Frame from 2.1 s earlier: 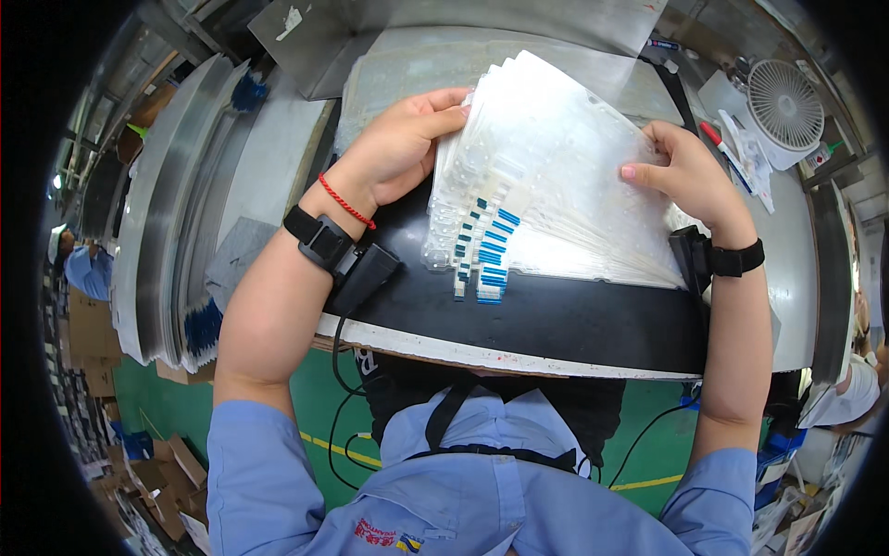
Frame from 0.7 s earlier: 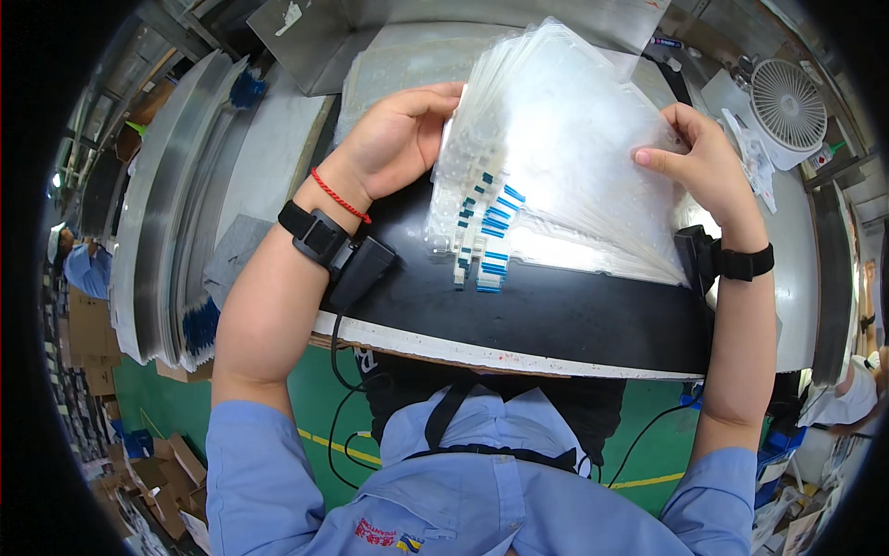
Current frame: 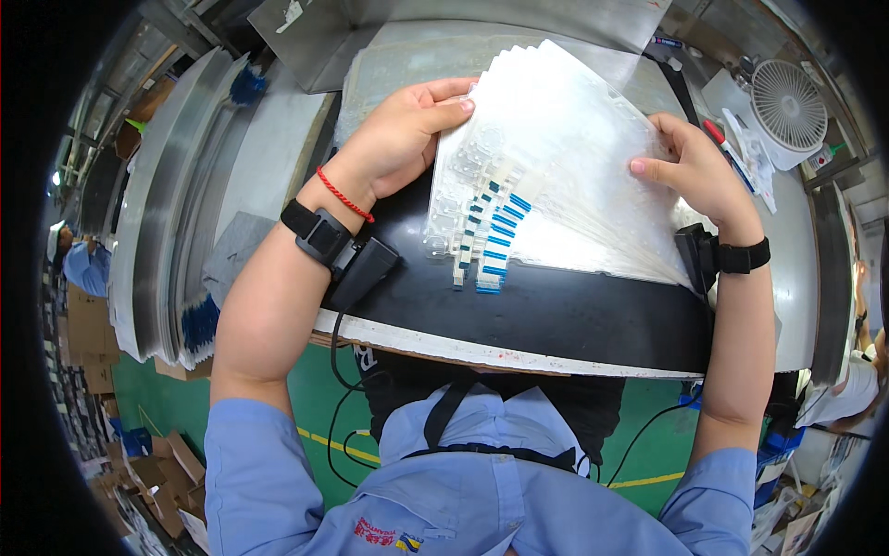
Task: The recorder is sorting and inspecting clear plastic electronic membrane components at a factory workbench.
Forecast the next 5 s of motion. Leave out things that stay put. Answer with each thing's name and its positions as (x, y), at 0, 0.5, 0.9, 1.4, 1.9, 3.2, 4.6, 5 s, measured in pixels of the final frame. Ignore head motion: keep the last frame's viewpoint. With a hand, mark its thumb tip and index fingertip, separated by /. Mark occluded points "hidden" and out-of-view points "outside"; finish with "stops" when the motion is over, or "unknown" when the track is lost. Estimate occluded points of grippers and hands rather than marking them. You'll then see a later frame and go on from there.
bunch of clear membrane sheets with blue tabs: (556, 174) (554, 171) (554, 168) (549, 167) (553, 164) (563, 159) (518, 70) (506, 69)
left hand: (472, 104)/(495, 93) (475, 103)/(490, 85) (473, 102)/(494, 90) (465, 95)/(493, 82) (469, 102)/(490, 90) (466, 99)/(491, 91) (369, 46)/(389, 34) (278, 25)/(298, 15)
right hand: (633, 166)/(643, 148) (626, 171)/(638, 146) (633, 167)/(644, 142) (624, 171)/(634, 143) (630, 165)/(641, 139) (634, 159)/(646, 137) (671, 121)/(702, 92) (652, 136)/(674, 96)

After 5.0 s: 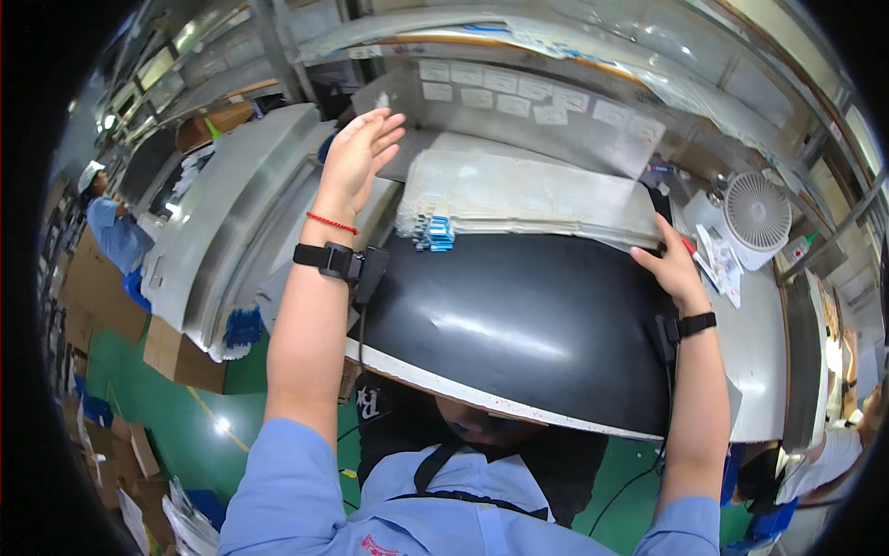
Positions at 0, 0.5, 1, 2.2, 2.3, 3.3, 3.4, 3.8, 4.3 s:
bundle of translucent membrane sheets: hidden hidden hidden (190, 209) (190, 209) (188, 207) (187, 201) (187, 196) (166, 95)
left hand: (377, 115)/(390, 110) (129, 312)/(120, 301) (145, 275)/(155, 260) (153, 311)/(164, 299) (151, 314)/(162, 304) (126, 248)/(137, 240) (128, 243)/(137, 238) (137, 231)/(144, 222) (99, 115)/(107, 103)
right hand: (634, 252)/(657, 217) (648, 228)/(657, 210) (641, 229)/(648, 212) (647, 230)/(652, 216) (648, 229)/(653, 214) (589, 214)/(590, 196) (585, 217)/(586, 199) (587, 221)/(589, 200) (579, 277)/(583, 248)

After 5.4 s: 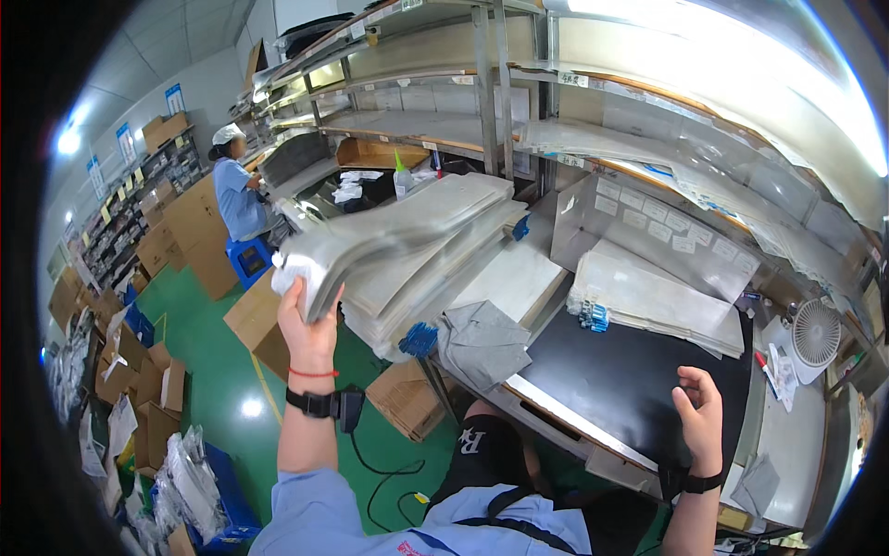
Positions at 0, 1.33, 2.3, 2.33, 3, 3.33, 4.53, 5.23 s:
bundle of translucent membrane sheets: (396, 227) (413, 220) (413, 220) (413, 220) (413, 220) (415, 224) (431, 196) (414, 227)
single clear membrane sheet with circuit traces: hidden hidden hidden hidden hidden hidden (353, 302) (412, 377)
left hand: (294, 279)/(300, 267) (328, 294)/(333, 285) (289, 205)/(321, 219) (288, 198)/(319, 215) (281, 271)/(281, 280) (318, 271)/(340, 276) (345, 165)/(353, 169) (362, 410)/(376, 402)
right hand: (675, 395)/(679, 375) (640, 400)/(644, 378) (616, 429)/(622, 411) (617, 430)/(623, 412) (612, 433)/(618, 412) (613, 431)/(619, 412) (332, 367)/(321, 344) (435, 513)/(412, 491)

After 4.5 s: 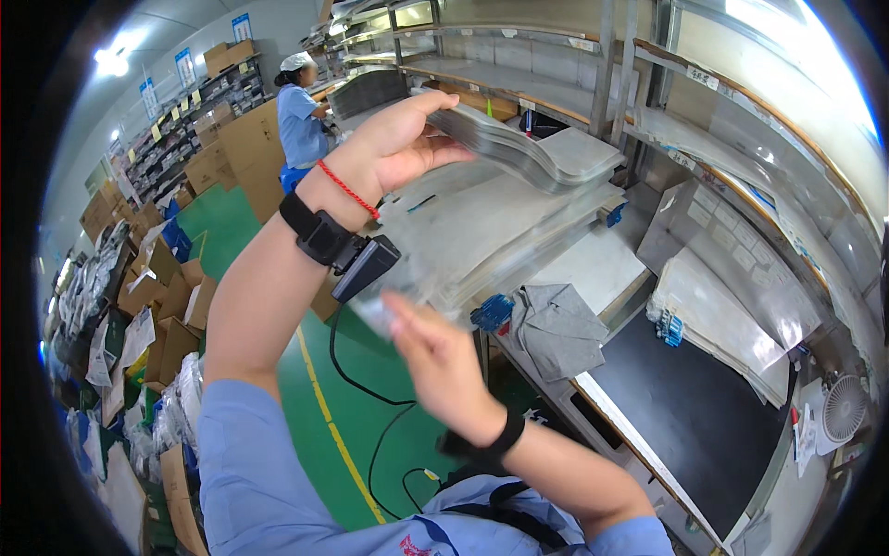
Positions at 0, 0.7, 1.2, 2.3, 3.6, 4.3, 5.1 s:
bundle of translucent membrane sheets: (535, 156) (510, 184) stops
single clear membrane sheet with circuit traces: (438, 257) (486, 354) (551, 425) (703, 382) (685, 399) (691, 395) (656, 496)
left hand: (458, 98)/(463, 105) (423, 384)/(436, 374) (538, 400)/(556, 382) (613, 356)/(621, 350) (645, 327)/(638, 334) (659, 337)/(664, 333) (597, 428)/(618, 430)
right hand: (397, 329)/(388, 298) (474, 507)/(454, 479) outside/(561, 546) (730, 422)/(733, 411) (706, 478)/(731, 453) (693, 477)/(724, 453) (748, 527)/(758, 511)

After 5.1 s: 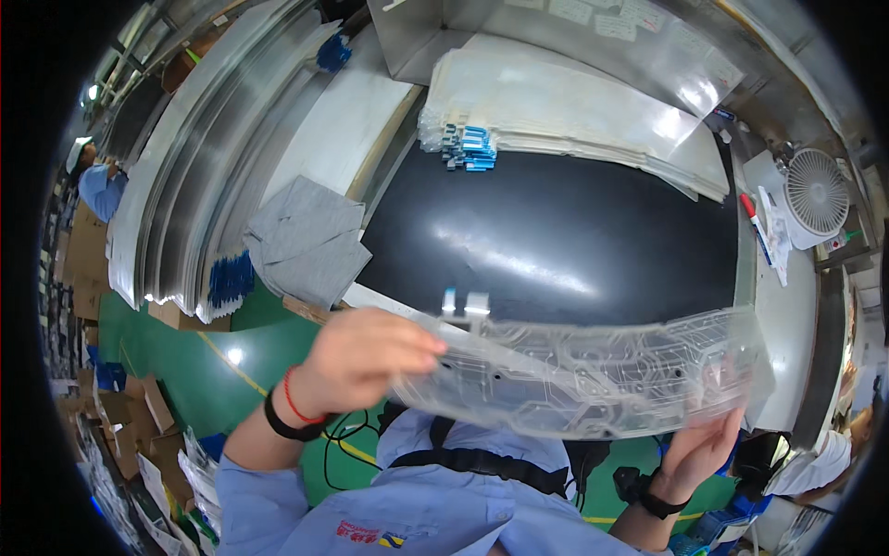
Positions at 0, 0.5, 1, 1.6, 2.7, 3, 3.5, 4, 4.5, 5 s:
single clear membrane sheet with circuit traces: (583, 375) (605, 121) (582, 106) hidden hidden hidden hidden hidden hidden hidden
bundle of translucent membrane sheets: hidden hidden hidden (176, 147) (166, 156) (159, 131) hidden hidden (145, 156) (140, 163)
left hand: (405, 364)/(425, 365) (443, 79)/(453, 77) (298, 90)/(333, 74) (147, 228)/(167, 200) (139, 210)/(153, 197) (107, 167)/(115, 158) unknown
right hand: (732, 404)/(741, 365) (718, 356)/(739, 319) (714, 346)/(732, 314) (704, 328)/(718, 303) (683, 318)/(686, 297) (680, 321)/(682, 305) (679, 322)/(679, 307) (679, 320)/(677, 307) (674, 322)/(673, 309) (673, 325)/(673, 312)

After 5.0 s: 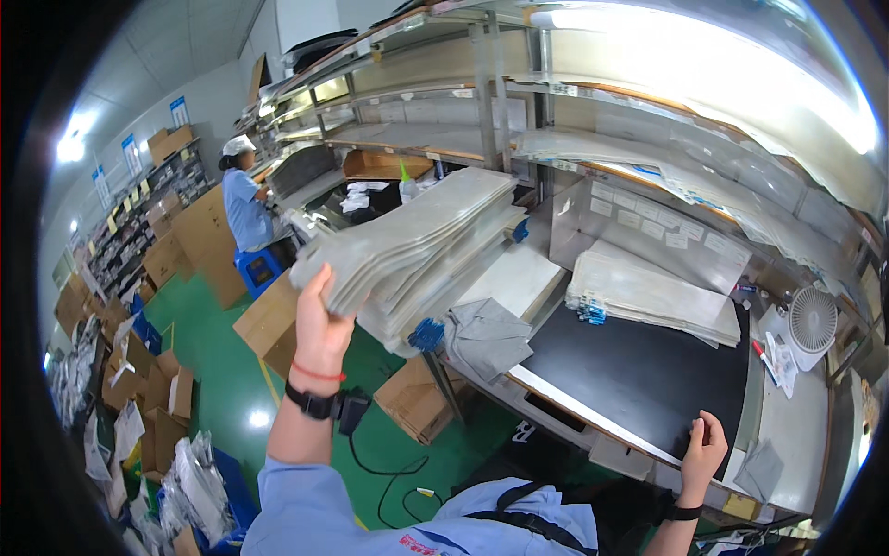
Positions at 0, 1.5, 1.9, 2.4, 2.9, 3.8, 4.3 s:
bundle of translucent membrane sheets: (410, 222) (428, 223) stops
bundle of translucent membrane sheets: hidden hidden hidden (368, 232) (367, 235) (353, 246) (300, 280)
left hand: (325, 263)/(337, 255) (296, 250)/(303, 250) (344, 278)/(371, 276) (354, 258)/(363, 255) (354, 260)/(364, 257) (316, 285)/(322, 278) (273, 361)/(274, 350)

